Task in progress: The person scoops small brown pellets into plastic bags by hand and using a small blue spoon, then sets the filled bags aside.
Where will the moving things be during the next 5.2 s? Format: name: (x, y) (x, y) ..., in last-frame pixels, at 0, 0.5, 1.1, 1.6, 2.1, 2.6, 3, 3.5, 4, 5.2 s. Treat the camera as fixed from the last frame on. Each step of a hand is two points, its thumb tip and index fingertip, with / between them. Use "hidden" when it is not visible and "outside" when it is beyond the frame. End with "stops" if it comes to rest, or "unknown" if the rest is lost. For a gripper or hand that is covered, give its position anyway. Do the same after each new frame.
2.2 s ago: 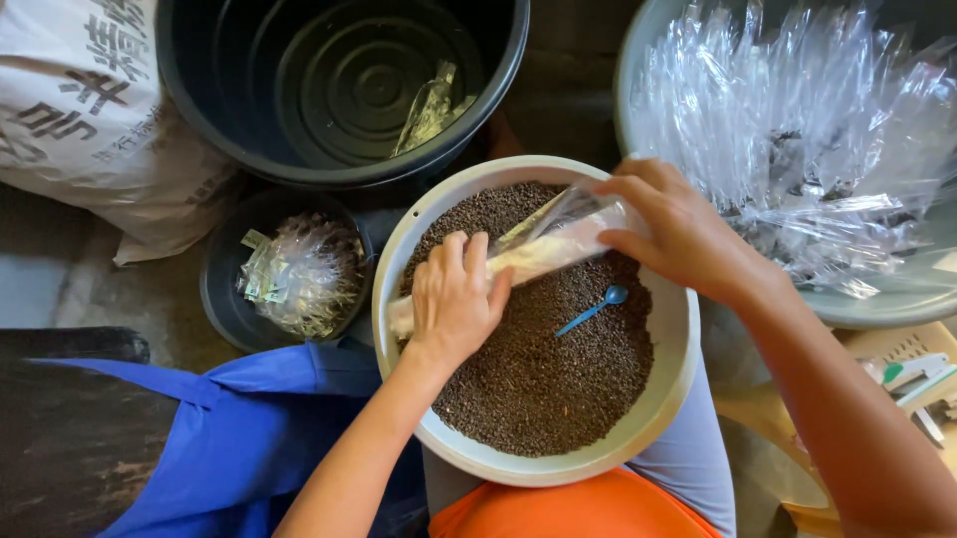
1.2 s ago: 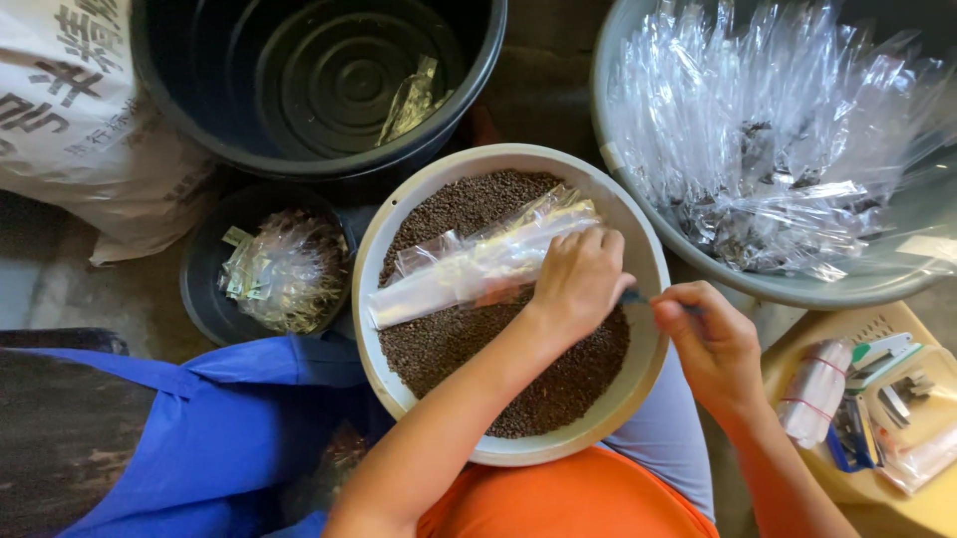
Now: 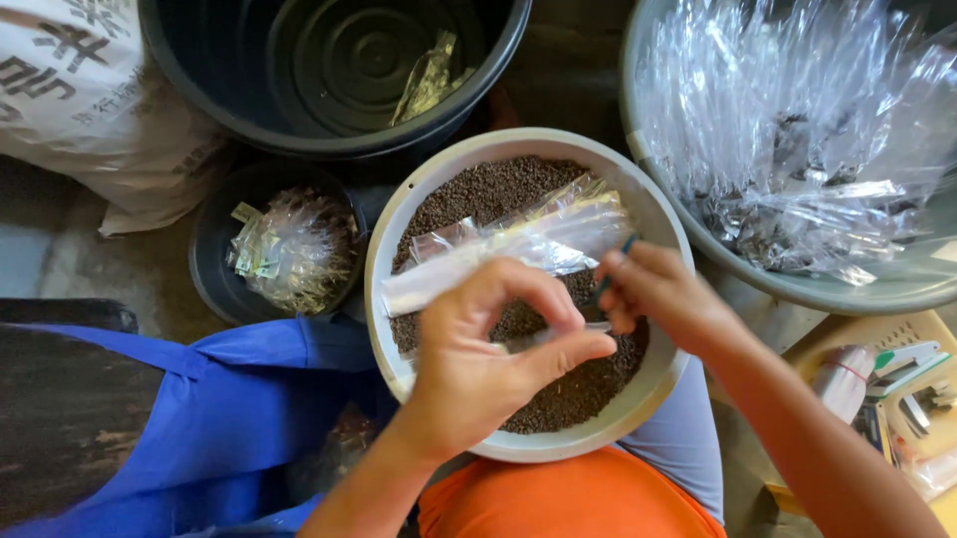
small blue spoon: (615, 265) (665, 261) (665, 254) (664, 250) (700, 261) hidden hidden hidden (645, 266) (632, 385)
narrow clear plastic bag: (561, 335) (597, 263) (633, 244) (612, 265) (623, 254) (650, 184) (822, 198) (840, 191) stops
narrow clear plastic bag: hidden hidden hidden hidden hidden hidden hidden (594, 313) (526, 343) (576, 287)
left hand: (606, 342)/(563, 320) (644, 277)/(616, 228) (576, 223)/(581, 231) (602, 258)/(614, 265) (628, 297)/(622, 263) (585, 135)/(585, 126) (613, 257)/(636, 243) (642, 322)/(627, 310) (603, 352)/(575, 345) (580, 267)/(589, 250)
right hand: (610, 257)/(603, 278) (663, 294)/(642, 263) (722, 254)/(713, 277) (614, 236)/(637, 232) (634, 258)/(635, 232) (724, 253)/(730, 268) (801, 201)/(780, 196) (558, 316)/(560, 306) (649, 237)/(632, 263) (595, 378)/(568, 377)

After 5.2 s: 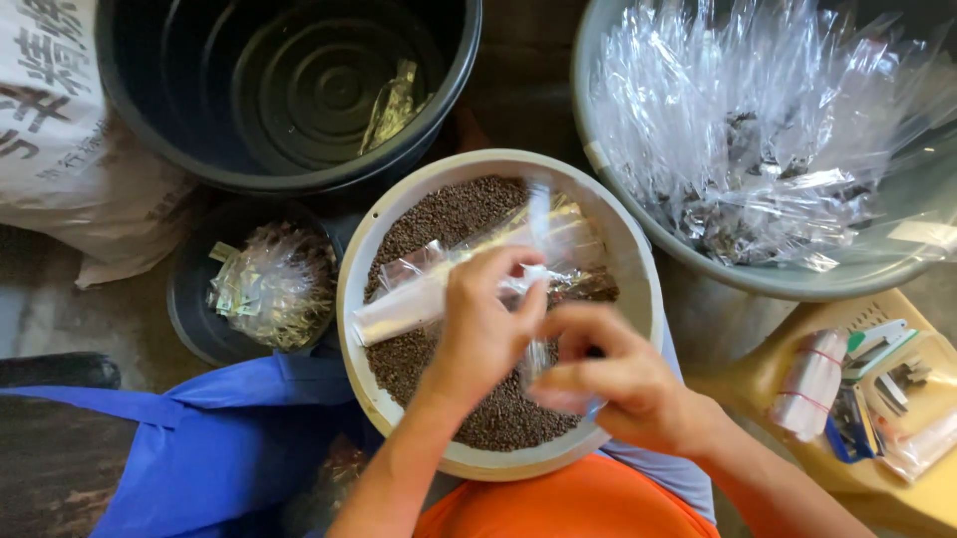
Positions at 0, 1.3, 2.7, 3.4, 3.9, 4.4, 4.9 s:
small blue spoon: (594, 392) hidden (596, 259) (682, 252) (660, 257) (643, 261) (630, 264)
narrow clear plastic bag: (537, 299) (610, 175) hidden hidden hidden hidden hidden
narrow clear plastic bag: hidden hidden (566, 330) (571, 373) (613, 276) (569, 284) (588, 288)
left hand: (540, 279)/(547, 262) (584, 174)/(550, 133) (597, 388)/(550, 365) (613, 331)/(583, 285) (610, 310)/(603, 323) (550, 294)/(581, 273) (583, 313)/(578, 285)
right hand: (563, 387)/(536, 388) (681, 247)/(686, 245) (573, 271)/(562, 274) (702, 251)/(659, 256) (653, 257)/(646, 264) (614, 315)/(594, 282) (594, 281)/(596, 276)

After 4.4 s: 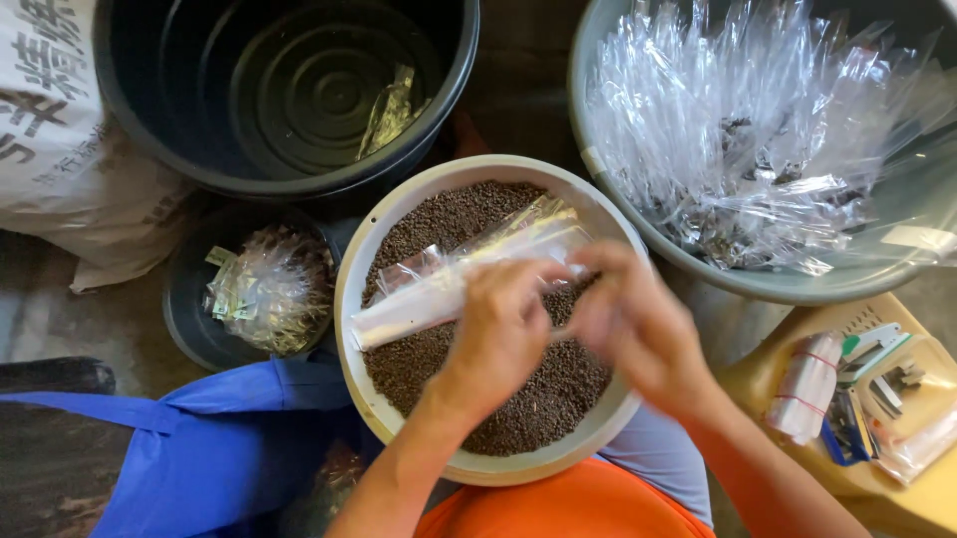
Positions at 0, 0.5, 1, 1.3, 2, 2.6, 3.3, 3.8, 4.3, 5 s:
small blue spoon: (638, 265) (626, 267) (615, 336) (768, 222) (701, 243) (608, 271) hidden hidden (659, 284) (708, 278)
narrow clear plastic bag: (565, 288) (584, 292) (520, 240) (783, 190) hidden hidden hidden hidden hidden hidden
narrow clear plastic bag: hidden hidden hidden hidden (531, 314) (531, 370) (614, 272) (588, 284) (598, 297) (616, 214)
left hand: (546, 297)/(577, 277) (579, 317)/(574, 289) (459, 149)/(466, 165) (583, 237)/(600, 222) (603, 302)/(603, 288) (580, 367)/(548, 351) (577, 304)/(586, 325) (560, 299)/(590, 286) (585, 308)/(583, 297) (564, 157)/(565, 168)
right hand: (610, 320)/(590, 286) (590, 284)/(592, 279) (575, 321)/(572, 319) (740, 209)/(743, 214) (546, 323)/(531, 293) (601, 252)/(592, 286) (705, 259)/(678, 236) (605, 266)/(586, 247) (626, 302)/(612, 300) (672, 273)/(677, 268)

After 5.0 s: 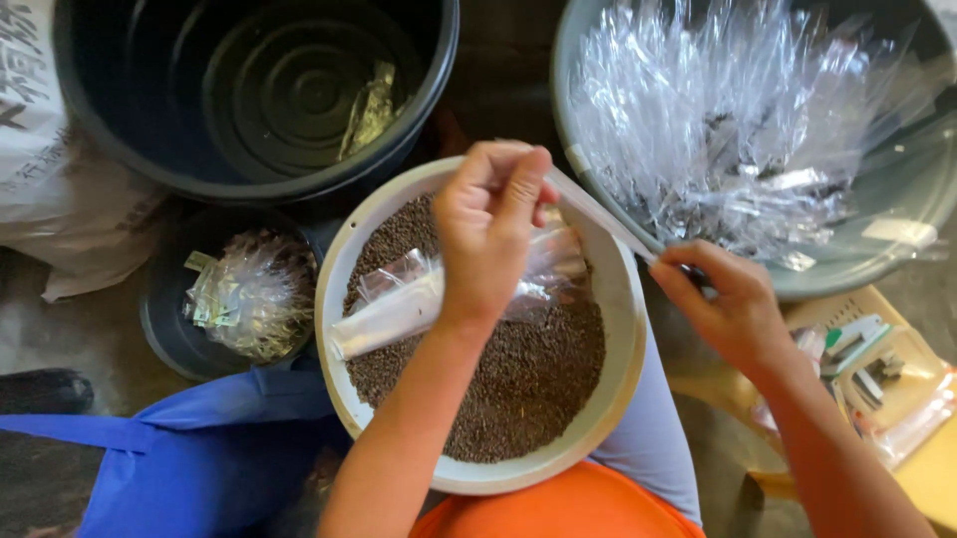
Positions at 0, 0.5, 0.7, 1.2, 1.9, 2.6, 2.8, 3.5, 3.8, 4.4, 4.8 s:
small blue spoon: (695, 278) (748, 186) (714, 222) (566, 259) (632, 257) (726, 207) (578, 379) hidden hidden (749, 217) (640, 267)
narrow clear plastic bag: (601, 217) (764, 174) hidden hidden hidden hidden hidden hidden hidden hidden hidden
narrow clear plastic bag: hidden hidden (608, 232) (577, 269) (525, 334) (588, 243) (516, 321) (558, 291) (538, 289) (765, 186) hidden
left hand: (545, 162)/(547, 173) (623, 263)/(631, 265) (597, 227)/(608, 212) (570, 384)/(516, 362) (585, 334)/(547, 288) (527, 290)/(536, 309) (488, 245)/(501, 234) (547, 298)/(541, 293) (546, 270)/(533, 279) (574, 266)/(574, 272) (556, 267)/(557, 264)
right hand: (659, 274)/(665, 268) (720, 191)/(756, 162) (733, 190)/(695, 213) (553, 281)/(540, 278) (638, 254)/(603, 266) (683, 196)/(685, 220) (576, 368)/(529, 371) (580, 303)/(581, 335) (557, 286)/(553, 242) (731, 207)/(742, 222) (645, 243)/(624, 249)

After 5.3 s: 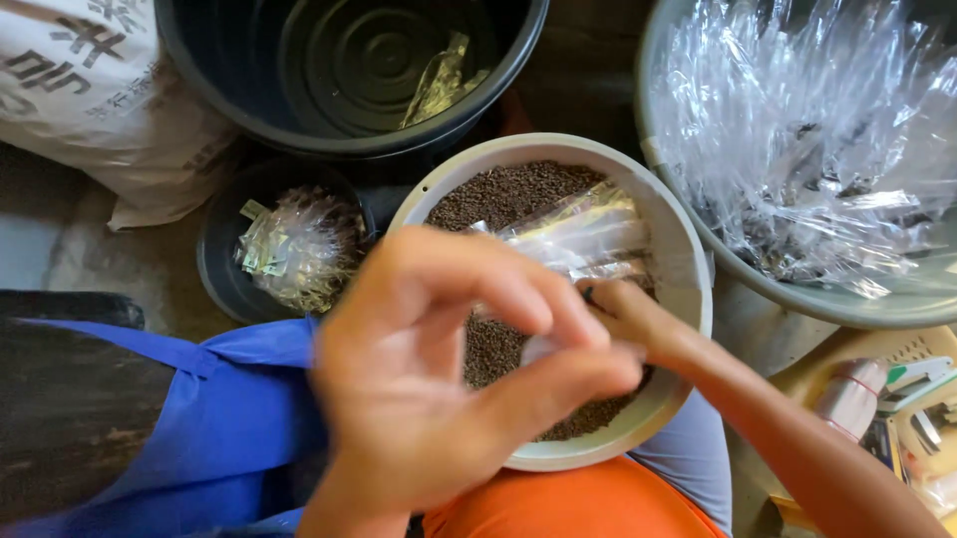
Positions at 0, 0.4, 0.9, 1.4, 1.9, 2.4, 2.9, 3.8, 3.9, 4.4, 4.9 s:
small blue spoon: (589, 296) (668, 296) (651, 349) (636, 397) (666, 291) (687, 307) (857, 248) (731, 267) (715, 270) (633, 283) (624, 279)
narrow clear plastic bag: (547, 350) (622, 386) (602, 302) (588, 296) (623, 275) (628, 300) (796, 198) hidden hidden hidden hidden
narrow clear plastic bag: hidden hidden hidden hidden hidden hidden hidden hidden (564, 317) (569, 355) (588, 264)
left hand: (630, 371)/(523, 318) (651, 355)/(620, 315) (691, 320)/(668, 242) (591, 243)/(604, 223) (630, 254)/(635, 237) (651, 281)/(648, 286) (712, 193)/(702, 122) (644, 279)/(661, 266) (642, 334)/(625, 323) (614, 359)/(580, 350) (668, 253)/(645, 228)
right hand: (573, 312)/(571, 319) (673, 280)/(651, 296) (617, 329)/(613, 282) (652, 375)/(577, 370) (635, 297)/(628, 291) (643, 287)/(635, 263) (828, 221)/(832, 231) (591, 287)/(577, 282) (575, 285)/(566, 290) (634, 252)/(619, 285) (589, 309)/(587, 314)

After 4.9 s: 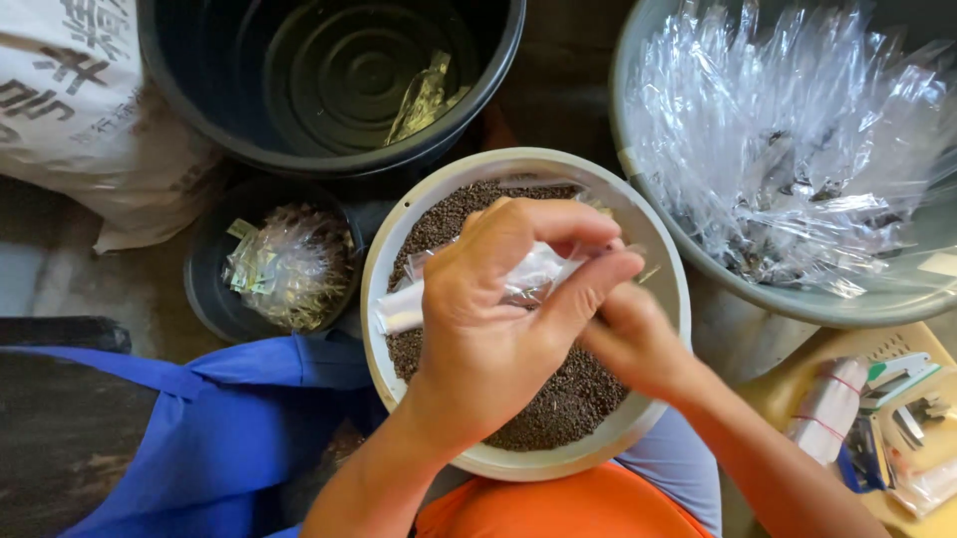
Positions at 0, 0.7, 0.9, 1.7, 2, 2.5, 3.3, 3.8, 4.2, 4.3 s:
small blue spoon: (604, 283) (594, 279) (591, 278) hidden hidden (635, 267) (644, 357) (634, 319) (626, 289) hidden
narrow clear plastic bag: (556, 269) (651, 396) (558, 342) (597, 307) (606, 268) (594, 287) (562, 263) (823, 198) hidden hidden
narrow clear plastic bag: hidden hidden hidden hidden hidden hidden hidden hidden (575, 264) (569, 293)
left hand: (632, 257)/(608, 233) (656, 394)/(595, 357) (610, 353)/(541, 333) (671, 351)/(638, 230) (539, 250)/(565, 244) (588, 277)/(602, 289) (510, 156)/(496, 162) (611, 256)/(629, 261) (631, 252)/(639, 235) (644, 280)/(651, 268)
right hand: (570, 313)/(568, 317) (593, 305)/(567, 281) (580, 272)/(584, 306) (622, 336)/(586, 318) (698, 289)/(679, 291) (604, 261)/(618, 252) (606, 352)/(609, 356) (759, 217)/(793, 188) (618, 282)/(600, 251) (590, 295)/(573, 297)

